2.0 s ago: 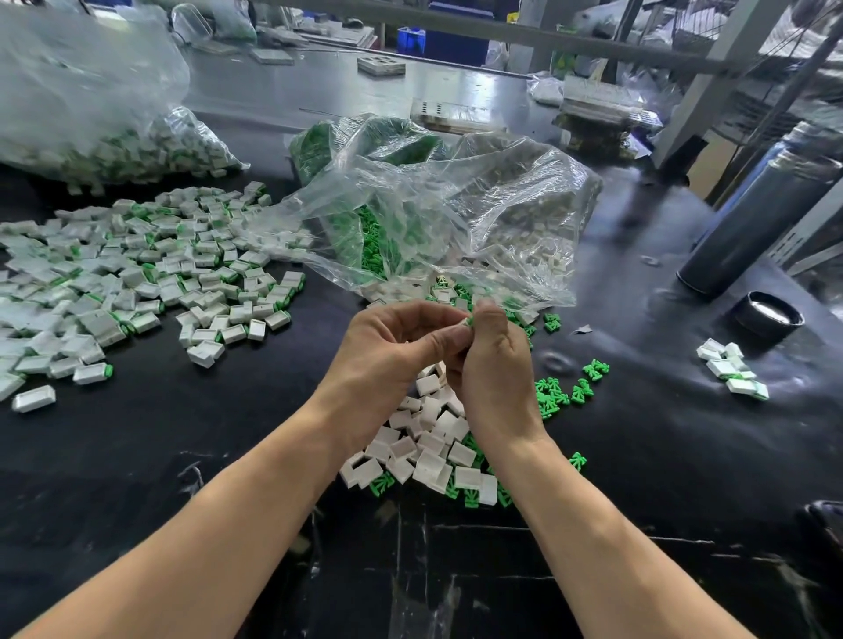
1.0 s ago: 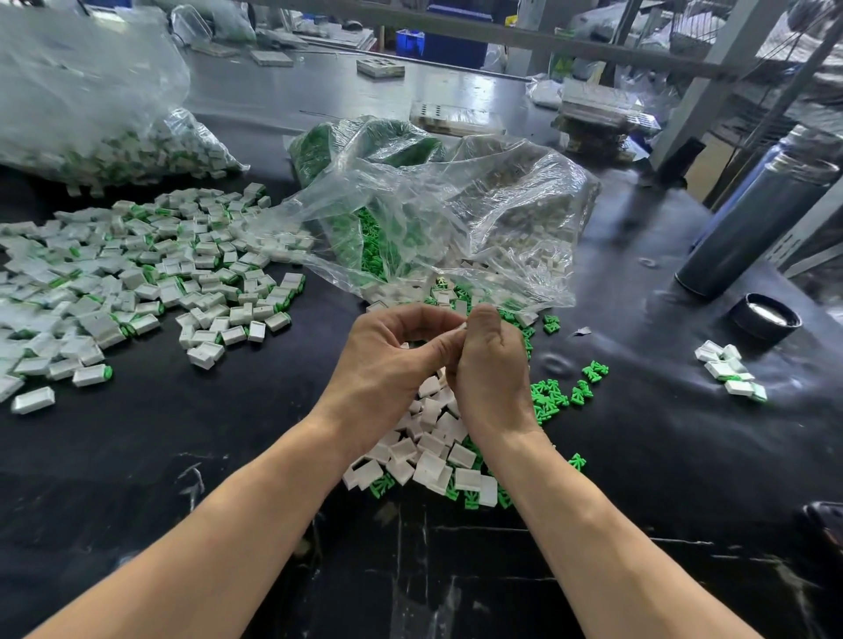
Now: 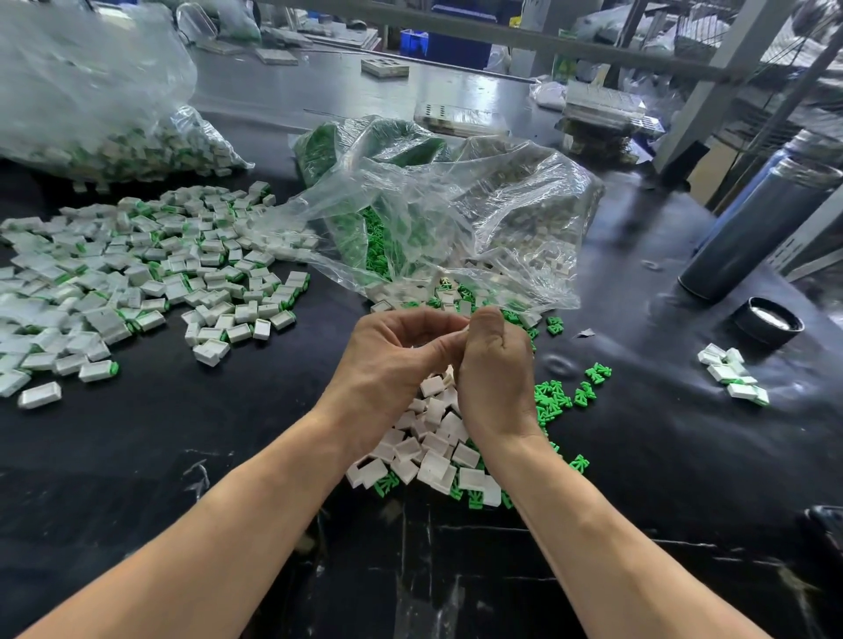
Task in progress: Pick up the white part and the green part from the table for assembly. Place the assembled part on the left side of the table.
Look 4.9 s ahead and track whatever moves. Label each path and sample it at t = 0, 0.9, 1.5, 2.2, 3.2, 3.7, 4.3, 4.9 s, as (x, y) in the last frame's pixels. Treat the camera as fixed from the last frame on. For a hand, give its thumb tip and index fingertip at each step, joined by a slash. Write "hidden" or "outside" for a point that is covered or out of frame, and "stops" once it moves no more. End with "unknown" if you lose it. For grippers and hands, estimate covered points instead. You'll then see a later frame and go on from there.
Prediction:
white plastic housing: hidden hidden hidden (407, 351) (406, 350) (404, 341) (404, 330) (408, 328)
left hand: (472, 334)/(473, 332) (475, 331)/(474, 332) (472, 334)/(472, 329) (401, 323)/(403, 314) (407, 348)/(418, 331) (410, 352)/(412, 329) (406, 329)/(426, 321) (410, 329)/(424, 316)
right hand: (486, 300)/(431, 343) (483, 296)/(432, 332) (484, 302)/(430, 316) (461, 312)/(462, 318) (480, 347)/(491, 356) (477, 355)/(480, 350) (479, 349)/(486, 348) (487, 356)/(485, 346)

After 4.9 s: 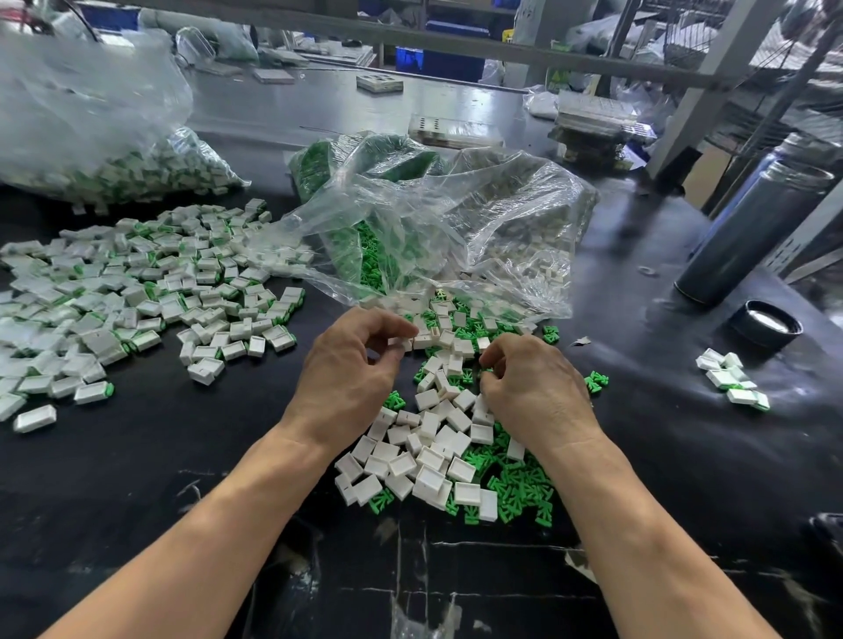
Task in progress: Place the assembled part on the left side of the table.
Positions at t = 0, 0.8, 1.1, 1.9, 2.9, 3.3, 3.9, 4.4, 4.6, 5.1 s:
white plastic housing: (400, 343) (402, 338) (401, 338) (423, 340) (426, 327) (432, 335) (434, 337) (431, 345) (429, 341) (429, 327)
left hand: (404, 343)/(417, 329) (410, 338)/(417, 323) (410, 339)/(417, 324) (428, 343)/(438, 329) (427, 330)/(421, 322) (434, 343)/(425, 333) (437, 345)/(436, 339) (426, 354)/(435, 345) (429, 349)/(433, 340) (433, 332)/(431, 326)
right hand: (482, 368)/(480, 357) (482, 369)/(483, 363) (481, 360)/(481, 360) (456, 334)/(455, 320) (442, 339)/(446, 323) (445, 339)/(447, 326) (450, 334)/(448, 338) (441, 349)/(440, 346) (442, 342)/(439, 341) (481, 305)/(444, 329)

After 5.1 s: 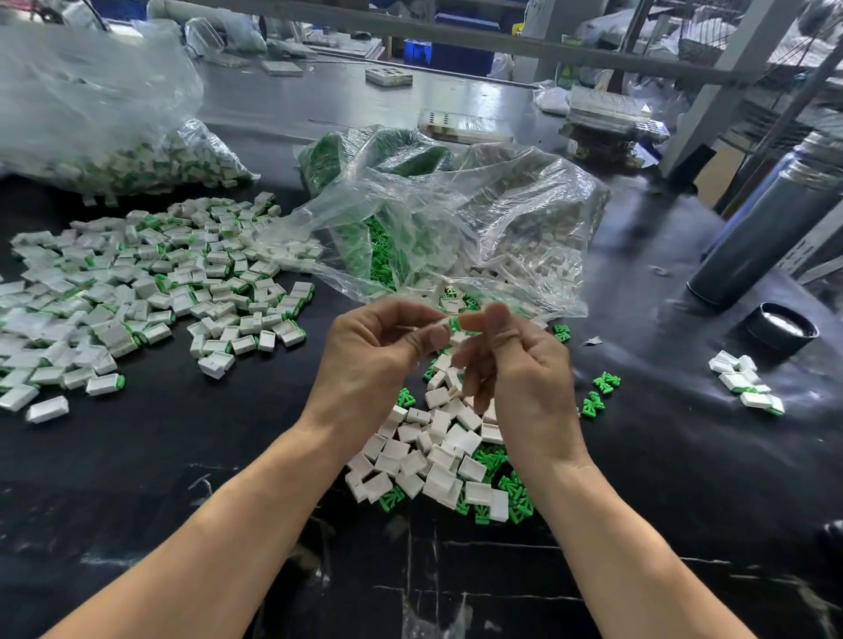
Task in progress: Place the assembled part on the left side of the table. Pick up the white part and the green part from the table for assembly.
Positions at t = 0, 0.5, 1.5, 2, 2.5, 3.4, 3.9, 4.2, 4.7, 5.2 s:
white plastic housing: (443, 325) (479, 345) (479, 342) (476, 340) hidden hidden hidden hidden hidden hidden
green plastic clip: (454, 324) (488, 344) (484, 340) (483, 338) hidden hidden hidden hidden hidden hidden
left hand: (446, 330)/(444, 323) (487, 353)/(486, 346) (483, 350)/(484, 348) (479, 347)/(479, 345) (387, 329)/(388, 324) (383, 339)/(387, 323) (396, 352)/(397, 342) (403, 356)/(397, 345) (424, 362)/(418, 351) (429, 360)/(428, 348)
right hand: (495, 304)/(457, 327) (495, 308)/(445, 351) (499, 317)/(450, 350) (493, 308)/(439, 345) (500, 299)/(488, 372) (504, 348)/(510, 349) (488, 353)/(505, 345) (497, 344)/(507, 342) (484, 336)/(483, 320) (486, 340)/(483, 339)

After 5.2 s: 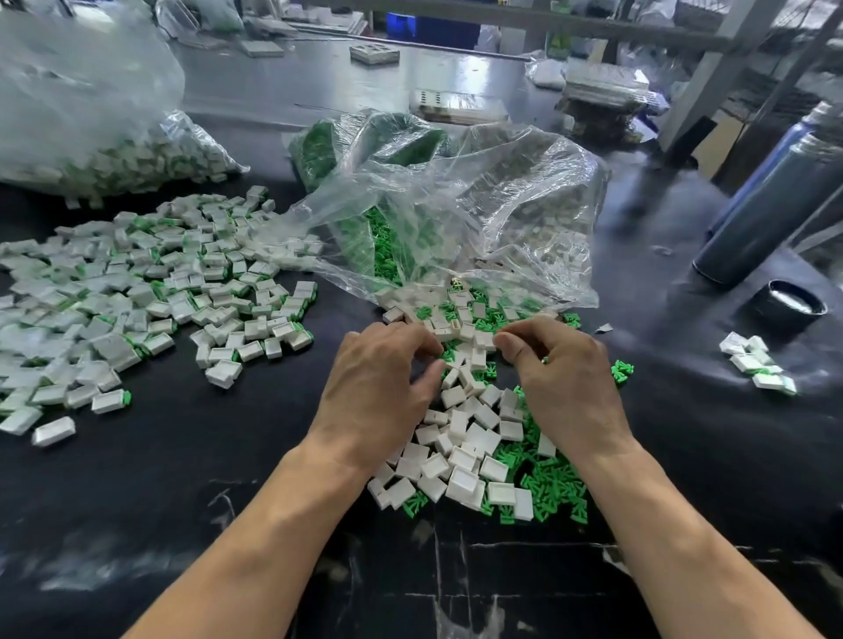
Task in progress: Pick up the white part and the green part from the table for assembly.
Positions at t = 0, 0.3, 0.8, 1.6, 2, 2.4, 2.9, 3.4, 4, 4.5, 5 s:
white plastic housing: hidden hidden hidden (453, 380) (447, 382) (449, 382) (452, 364) (455, 342) (452, 358) (474, 347) (464, 351)
green plastic clip: hidden hidden hidden hidden hidden hidden hidden (470, 336) (470, 354) (489, 344) (478, 349)
left hand: (443, 359)/(441, 347) (441, 354)/(439, 345) (430, 360)/(431, 353) (479, 392)/(469, 364) (472, 384)/(467, 374) (478, 389)/(486, 365) (480, 383)/(467, 371) (489, 351)/(460, 339) (501, 377)/(464, 347) (476, 358)/(479, 332) (471, 362)/(471, 344)
right hand: (499, 336)/(496, 334) (508, 337)/(499, 332) (507, 336)/(502, 333) (511, 337)/(507, 344) (504, 338)/(501, 347) (498, 339)/(495, 349) (493, 343)/(486, 339) (482, 338)/(478, 337) (469, 353)/(480, 361) (493, 344)/(495, 344) (479, 346)/(481, 352)

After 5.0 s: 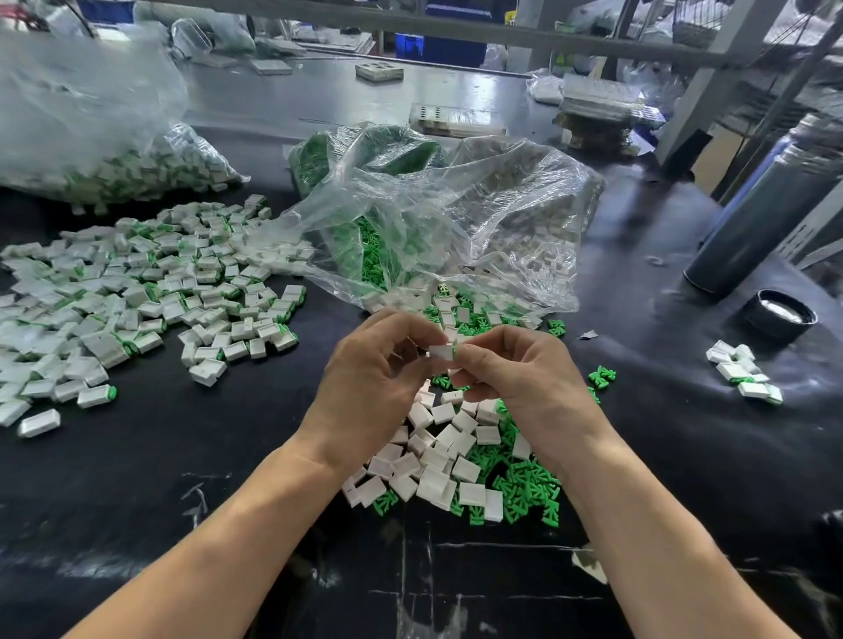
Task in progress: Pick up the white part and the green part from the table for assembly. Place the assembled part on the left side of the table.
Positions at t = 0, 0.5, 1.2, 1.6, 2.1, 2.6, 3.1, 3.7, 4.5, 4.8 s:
white plastic housing: (440, 352) (437, 345) (437, 346) (452, 342) (467, 347) (463, 344) hidden hidden (290, 341) (290, 341)
green plastic clip: (454, 350) (444, 346) (444, 346) (463, 342) (472, 344) hidden hidden hidden hidden hidden
left hand: (446, 362)/(446, 345) (436, 352)/(437, 346) (433, 354)/(438, 344) (453, 349)/(451, 342) (475, 352)/(473, 353) (471, 350)/(471, 353) (368, 337)/(368, 332) (312, 322)/(310, 310) (430, 360)/(451, 340) (436, 365)/(433, 357)
right hand: (455, 347)/(457, 353) (450, 350)/(446, 346) (452, 350)/(443, 348) (484, 298)/(429, 373) (488, 318)/(433, 370) (486, 317)/(432, 369) (489, 323)/(484, 339) (482, 348)/(479, 355) (468, 362)/(467, 351) (466, 365)/(475, 356)

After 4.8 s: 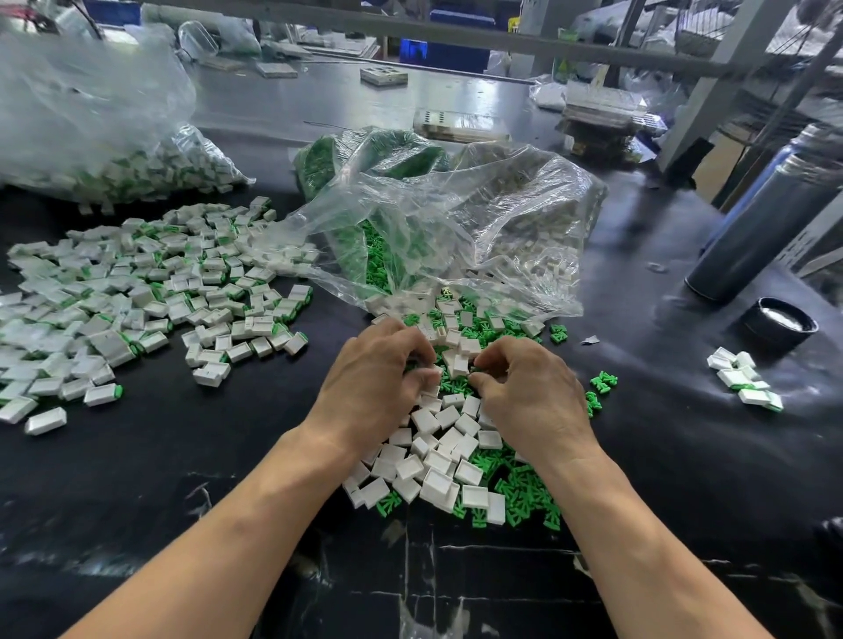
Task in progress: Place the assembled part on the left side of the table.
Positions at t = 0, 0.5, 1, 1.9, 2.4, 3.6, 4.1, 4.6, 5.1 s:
white plastic housing: hidden hidden (443, 350) (443, 341) (446, 343) (463, 336) (473, 350) (478, 347) hidden
green plastic clip: hidden (480, 351) (459, 345) (454, 342) (455, 344) (475, 336) hidden hidden hidden
left hand: (439, 368)/(436, 360) (441, 363)/(442, 346) (449, 360)/(450, 346) (446, 350)/(447, 334) (444, 353)/(447, 344) (470, 355)/(470, 329) (478, 361)/(483, 340) (485, 350)/(492, 336) (479, 350)/(484, 333)
right hand: (469, 369)/(477, 360) (471, 352)/(475, 339) (463, 341)/(467, 338) (459, 342)/(458, 341) (458, 347)/(457, 344) (489, 307)/(438, 384) (491, 313)/(450, 384) (500, 311)/(434, 336) (498, 311)/(432, 338)

